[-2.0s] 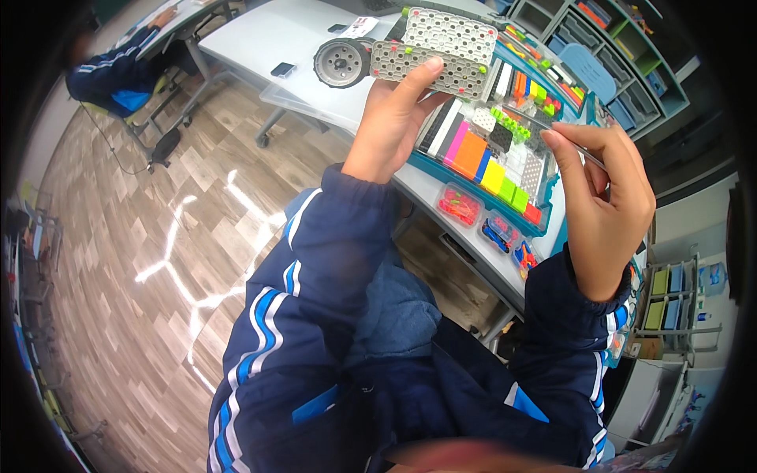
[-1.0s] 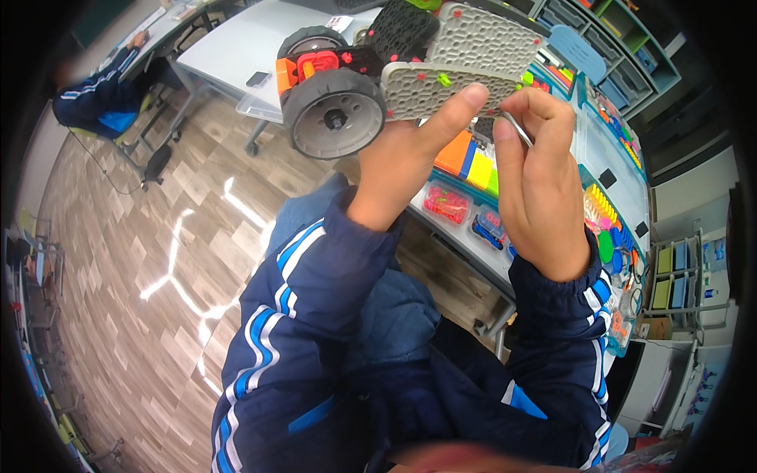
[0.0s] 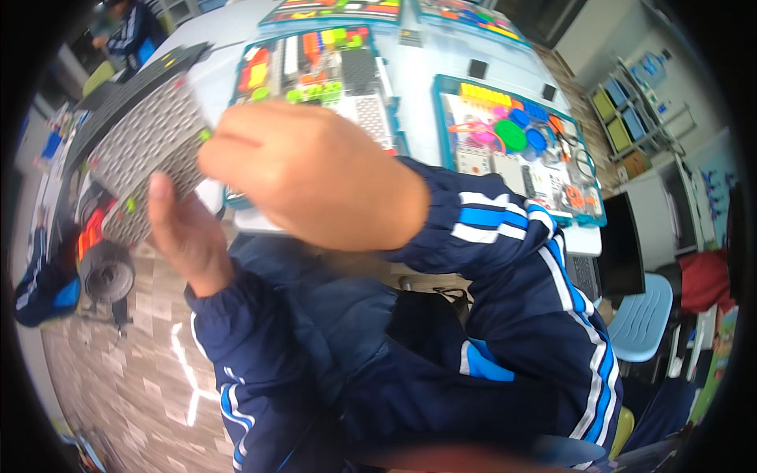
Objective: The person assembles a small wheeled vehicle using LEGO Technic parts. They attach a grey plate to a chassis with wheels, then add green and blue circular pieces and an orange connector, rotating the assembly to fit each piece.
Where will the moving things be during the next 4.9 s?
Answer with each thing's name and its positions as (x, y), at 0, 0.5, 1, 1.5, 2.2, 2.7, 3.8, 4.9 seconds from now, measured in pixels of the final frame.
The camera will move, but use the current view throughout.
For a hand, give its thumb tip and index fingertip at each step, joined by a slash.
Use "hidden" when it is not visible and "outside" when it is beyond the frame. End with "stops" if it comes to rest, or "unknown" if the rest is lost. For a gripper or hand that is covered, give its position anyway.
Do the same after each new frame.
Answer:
toy vehicle chassis with grey plates and wheels: (140, 177) (138, 171) (126, 174) (127, 167) (128, 169) (133, 164) (143, 163) hidden
green pulley wheel: (510, 136) (510, 136) (508, 134) (505, 126) (532, 109) (506, 134) stops
blue wheel hub: (533, 143) (533, 143) (533, 143) (533, 143) (533, 143) (533, 143) (545, 126) hidden
left hand: (142, 185)/(149, 148) (136, 181)/(147, 145) (117, 186)/(120, 152) (120, 184)/(130, 147) (119, 185)/(130, 150) (124, 182)/(134, 149) (141, 168)/(139, 139) unknown
right hand: (249, 181)/(238, 171) (258, 147)/(257, 126) (510, 138)/(515, 118) (511, 132)/(517, 120) (533, 98)/(523, 90) (534, 131)/(538, 114) (544, 132)/(549, 116) (520, 149)/(494, 120)

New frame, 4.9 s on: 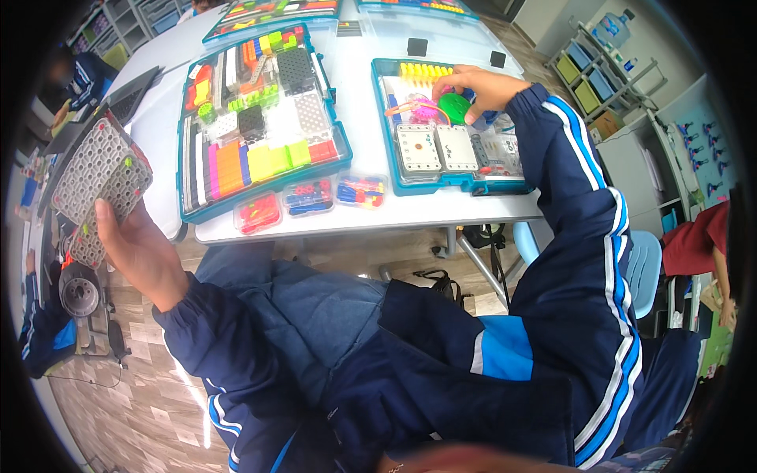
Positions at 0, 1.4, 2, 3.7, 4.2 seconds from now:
toy vehicle chassis with grey plates and wheels: hidden (97, 200) (103, 193) (112, 246) (93, 259)
green pulley wheel: (454, 109) (461, 101) (463, 103) (187, 156) (176, 166)
right hand: (471, 120)/(440, 95) (479, 111)/(451, 86) (469, 103)/(455, 83) (193, 183)/(168, 136) (180, 183)/(164, 145)

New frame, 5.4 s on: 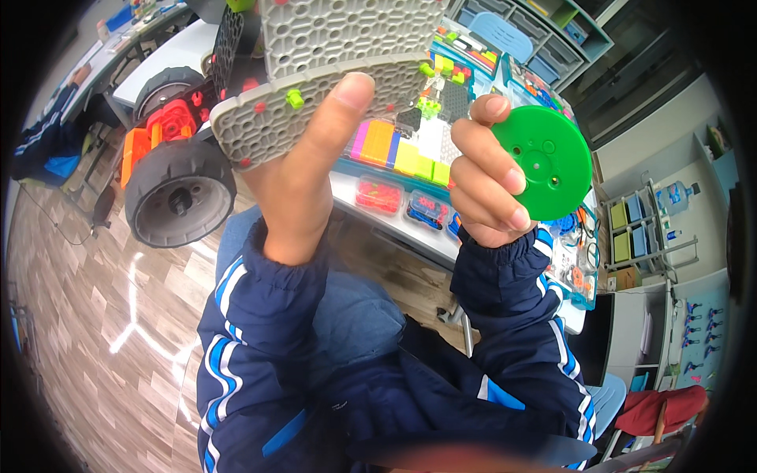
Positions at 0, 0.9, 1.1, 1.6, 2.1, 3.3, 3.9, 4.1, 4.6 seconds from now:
toy vehicle chassis with grey plates and wheels: (290, 95) (291, 109) (296, 107) (291, 101) (258, 71) (257, 66) (293, 84) stops
green pulley wheel: (538, 163) (449, 146) (442, 145) (435, 141) (560, 134) (548, 206) stops
blue wheel hub: hidden hidden hidden hidden hidden (578, 195) (391, 104) (389, 107) (405, 98)
left hand: (355, 78)/(334, 51) (382, 86)/(366, 57) (382, 86)/(374, 57) (360, 89)/(317, 31) (280, 66)/(273, 35) (293, 66)/(288, 40) (346, 73)/(342, 51) (348, 71)/(344, 48) (353, 71)/(345, 48)
right hand: (557, 141)/(485, 89) (479, 161)/(445, 104) (464, 160)/(458, 131) (443, 176)/(460, 122) (568, 152)/(568, 125) (572, 201)/(583, 188) (412, 115)/(412, 69) (409, 116)/(413, 75) (425, 119)/(432, 68)

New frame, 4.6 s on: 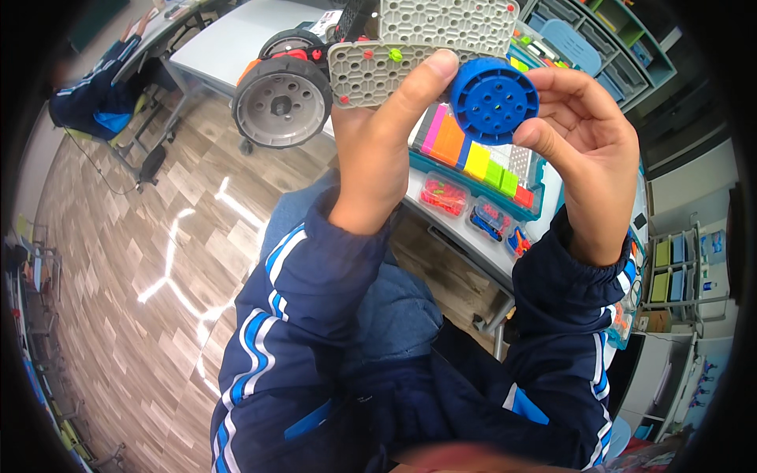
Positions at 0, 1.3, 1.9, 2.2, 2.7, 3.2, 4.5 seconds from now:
toy vehicle chassis with grey plates and wheels: (378, 65) (367, 68) (382, 69) (385, 70) (386, 82) (367, 88) (247, 73)
blue wheel hub: (493, 102) (535, 94) (513, 112) (509, 108) (509, 104) (498, 91) hidden
left hand: (445, 63)/(434, 37) (419, 51)/(406, 23) (431, 64)/(438, 47) (447, 72)/(434, 45) (461, 75)/(453, 53) (457, 76)/(449, 46) (303, 42)/(315, 12)
right hand: (513, 128)/(523, 75) (496, 128)/(549, 102) (455, 160)/(549, 59) (463, 146)/(516, 63) (457, 137)/(525, 66) (452, 162)/(544, 46) (517, 237)/(516, 230)

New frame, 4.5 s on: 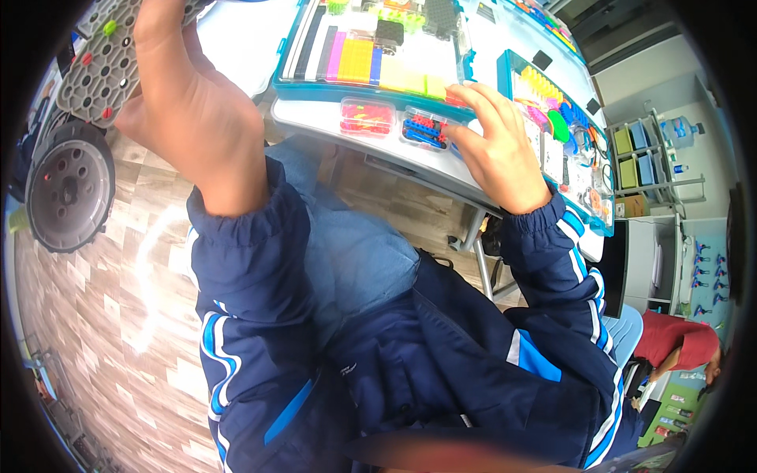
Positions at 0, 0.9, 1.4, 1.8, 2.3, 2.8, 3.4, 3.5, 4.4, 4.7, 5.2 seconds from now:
toy vehicle chassis with grey plates and wheels: (101, 77) (107, 73) (136, 62) (140, 61) (170, 46) (197, 29) (223, 25) (226, 24) (250, 46) (267, 53) outside
blue wheel hub: hidden hidden outside outside outside outside outside outside outside (456, 9) (390, 33)
small black axle collar: hidden hidden hidden hidden (475, 89) outside hidden hidden hidden hidden hidden
left hand: (143, 19)/outside (172, 6)/outside unknown
right hand: (462, 141)/(458, 133) (449, 141)/(444, 134) (450, 140)/(441, 134) (451, 140)/(439, 134) (466, 98)/(475, 74) outside (402, 4)/outside (404, 3)/outside (464, 18)/(533, 11) (456, 15)/outside (420, 40)/outside

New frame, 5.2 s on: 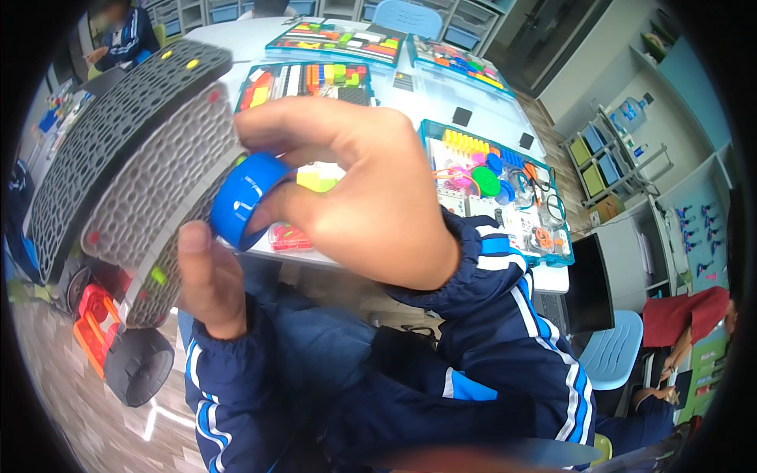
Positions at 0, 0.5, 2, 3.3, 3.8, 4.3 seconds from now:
toy vehicle chassis with grey plates and wheels: (142, 201) (140, 193) (134, 180) (254, 152) (257, 145) (270, 161)
blue wheel hub: (251, 200) (236, 200) (216, 163) (255, 212) (252, 206) (254, 223)
left hand: (181, 233)/(162, 171) (176, 231)/(153, 182) (136, 174)/(149, 134) (223, 149)/(240, 136) (226, 162)/(245, 148) (240, 166)/(258, 147)
right hand: (264, 207)/(246, 141) (248, 214)/(235, 146) (285, 109)/(282, 92) (519, 145)/(522, 143) (509, 188)/(512, 179) (514, 183)/(518, 177)

